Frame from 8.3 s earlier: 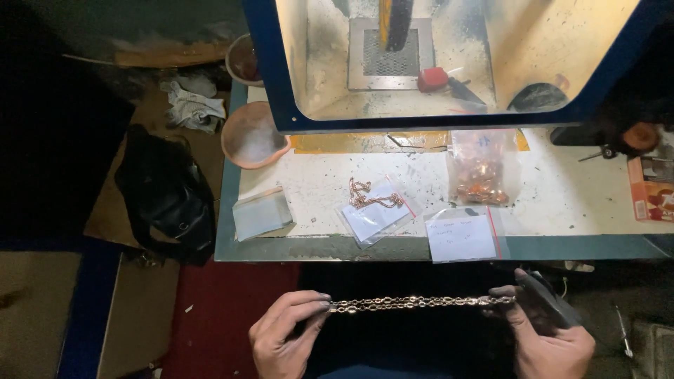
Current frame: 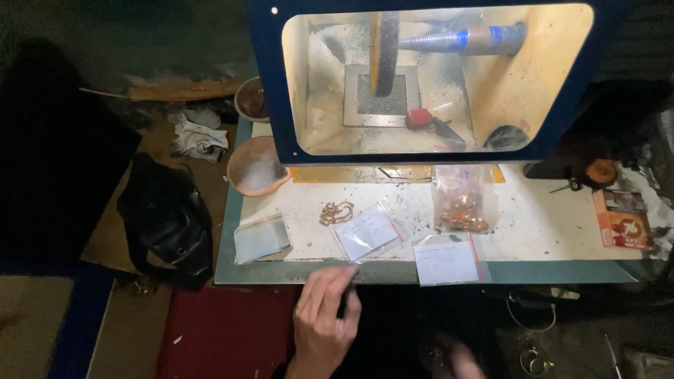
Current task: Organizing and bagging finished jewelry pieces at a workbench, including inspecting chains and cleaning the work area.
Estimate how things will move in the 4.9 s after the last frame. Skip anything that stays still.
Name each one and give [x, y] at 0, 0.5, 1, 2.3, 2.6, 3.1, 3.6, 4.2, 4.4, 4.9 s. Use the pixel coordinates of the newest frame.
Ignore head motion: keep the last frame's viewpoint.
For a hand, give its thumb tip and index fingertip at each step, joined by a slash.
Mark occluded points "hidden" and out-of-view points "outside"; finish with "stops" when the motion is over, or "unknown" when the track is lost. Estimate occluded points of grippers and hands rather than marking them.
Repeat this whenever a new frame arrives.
gold link chains: hidden hidden [434, 363] [417, 253] [415, 260] hidden hidden hidden hidden hidden
rose-gold chain: [336, 213] [336, 213] [336, 213] [336, 213] [336, 213] [336, 213] [323, 216] [462, 242] [526, 265] [530, 287]
small zip bag with white label: [368, 233] [368, 233] [374, 234] [373, 278] [373, 281] [361, 284] [304, 304] [368, 215] [343, 225] [343, 225]
small zip bag with white label: [448, 261] [448, 261] [448, 261] [448, 261] [448, 261] [448, 261] [448, 261] [448, 261] [448, 261] [468, 270]
left hand: [353, 284]/[353, 269] [400, 252]/[384, 199] [383, 237]/[379, 220] [409, 271]/[377, 237] [414, 266]/[373, 241] [394, 270]/[351, 249] [334, 297]/[282, 281] [380, 225]/[360, 173] [436, 276]/[418, 209] [469, 290]/[466, 236]

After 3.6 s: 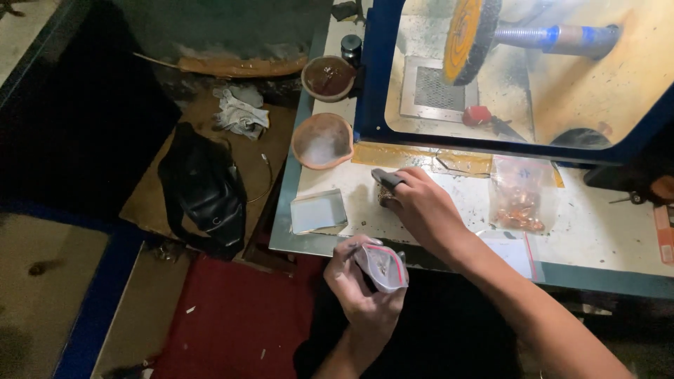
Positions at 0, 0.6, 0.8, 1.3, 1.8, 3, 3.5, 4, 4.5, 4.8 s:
rose-gold chain: [383, 195] [536, 230] [606, 257] [599, 283] [587, 269] [498, 245] hidden hidden hidden hidden
small zip bag with white label: [382, 267] [435, 196] [412, 203] stops
small zip bag with white label: [510, 256] [510, 256] [510, 256] [529, 262] [532, 259] [495, 255] [494, 254] [491, 259] [493, 258] [487, 264]
left hand: [405, 267]/[356, 245] [440, 210]/[434, 154] [502, 261]/[495, 193] [525, 283]/[531, 229] [534, 282]/[530, 210] [526, 261]/[508, 225] [528, 261]/[487, 217] [477, 243]/[474, 230] [472, 248]/[454, 224] [476, 255]/[453, 210]
right hand: [389, 203]/[396, 196] [541, 237]/[549, 202] [612, 266]/[646, 223] [605, 287]/[631, 260] [592, 279]/[617, 249] [509, 260]/[536, 221] [519, 259]/[545, 220] [513, 259]/[528, 214] [512, 263]/[554, 201] [502, 269]/[541, 210]

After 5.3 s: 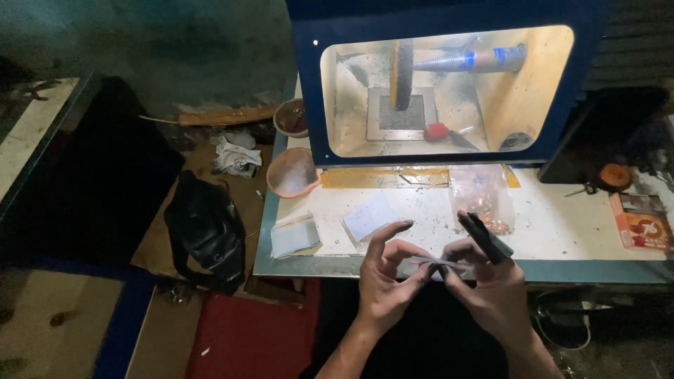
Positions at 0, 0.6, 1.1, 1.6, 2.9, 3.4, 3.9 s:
small zip bag with white label: [369, 219] [369, 219] [384, 215] [383, 212] [434, 237] [438, 244] [440, 255]
small zip bag with white label: [434, 267] [514, 255] [501, 221] [497, 225] [440, 251] [443, 253] [443, 262]
left hand: [434, 267]/[409, 223] [388, 235]/[364, 199] [389, 234]/[374, 193] [383, 225]/[378, 198] [415, 241]/[433, 213] [418, 239]/[419, 226] [423, 247]/[417, 240]
right hand: [443, 273]/[467, 216] [532, 246]/[548, 224] [495, 211]/[541, 187] [508, 217]/[522, 213] [446, 238]/[470, 212] [456, 240]/[478, 212] [451, 256]/[467, 228]

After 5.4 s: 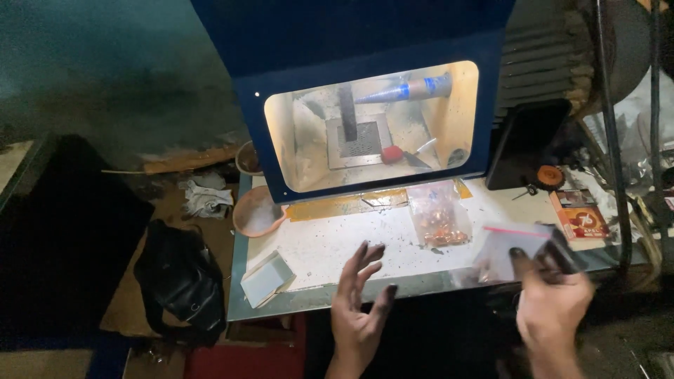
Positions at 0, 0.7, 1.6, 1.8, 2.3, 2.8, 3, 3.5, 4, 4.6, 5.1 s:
small zip bag with white label: [508, 252] [491, 217] [491, 216] [490, 215] [491, 217] [488, 216] [486, 216] [486, 215] [494, 217] [499, 217] [499, 216]
small zip bag with white label: [511, 256] [495, 221] [494, 219] [494, 218] [494, 220] [492, 219] [490, 219] [490, 218] [497, 220] stops
small pale rectangular box: [268, 279] [268, 279] [274, 269] [280, 261] [253, 219] [206, 161] [241, 138] [244, 151] stops
orange bowl: [259, 212] [259, 212] [259, 212] [259, 212] [260, 207] [212, 155] [247, 139] [250, 152] stops
left hand: [391, 285]/[362, 242] [264, 309]/[210, 284] [283, 288]/[239, 258] [286, 282]/[244, 250] [285, 236]/[221, 195] [239, 170]/[189, 139] [266, 150]/[220, 119] [276, 173]/[212, 130] [310, 263]/[286, 234] [302, 261]/[290, 243] [302, 262]/[293, 246]
right hand: [514, 255]/[533, 243] [508, 225]/[531, 212] [517, 225]/[530, 218] [516, 225]/[533, 211] [515, 224]/[528, 225] [515, 223]/[532, 215] [515, 224]/[529, 210] [518, 225]/[533, 208] [510, 227]/[532, 217] [510, 228]/[526, 238] [513, 229]/[527, 227]

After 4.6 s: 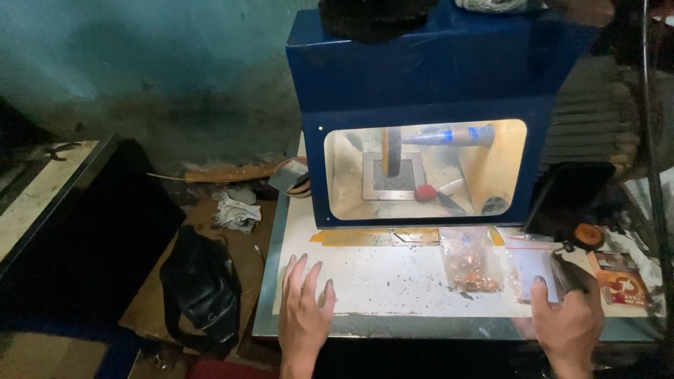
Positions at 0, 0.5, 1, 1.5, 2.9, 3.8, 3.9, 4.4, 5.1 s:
small zip bag with white label: [532, 268] [533, 268] [553, 289] [553, 289] [553, 289] [573, 287] [569, 293] stops
small zip bag with white label: [534, 272] [535, 271] [554, 292] [554, 292] [554, 292] [576, 290] [572, 295] stops
large clear bag of copper jewelry: [471, 260] [471, 260] [482, 249] [470, 253] [477, 255] [561, 260] stops
wooden-handled dust brush: [584, 11] [584, 11] [584, 11] [584, 11] [604, 236] [630, 237] [627, 246] [461, 265] [384, 208]
left hand: [329, 285]/[320, 265] [329, 286]/[323, 269] [327, 286]/[321, 272] [327, 288]/[321, 273] [493, 271]/[455, 226] [547, 302]/[549, 255] [512, 310]/[515, 272] [289, 295]/[295, 284] [293, 292]/[296, 280]
right hand: [540, 281]/[557, 294] [544, 282]/[559, 282] [433, 276]/[453, 232] [474, 283]/[482, 289] [579, 295]/[606, 283] [593, 281]/[622, 284] [598, 297]/[626, 287] [481, 308]/[501, 328] [404, 243]/[425, 256]

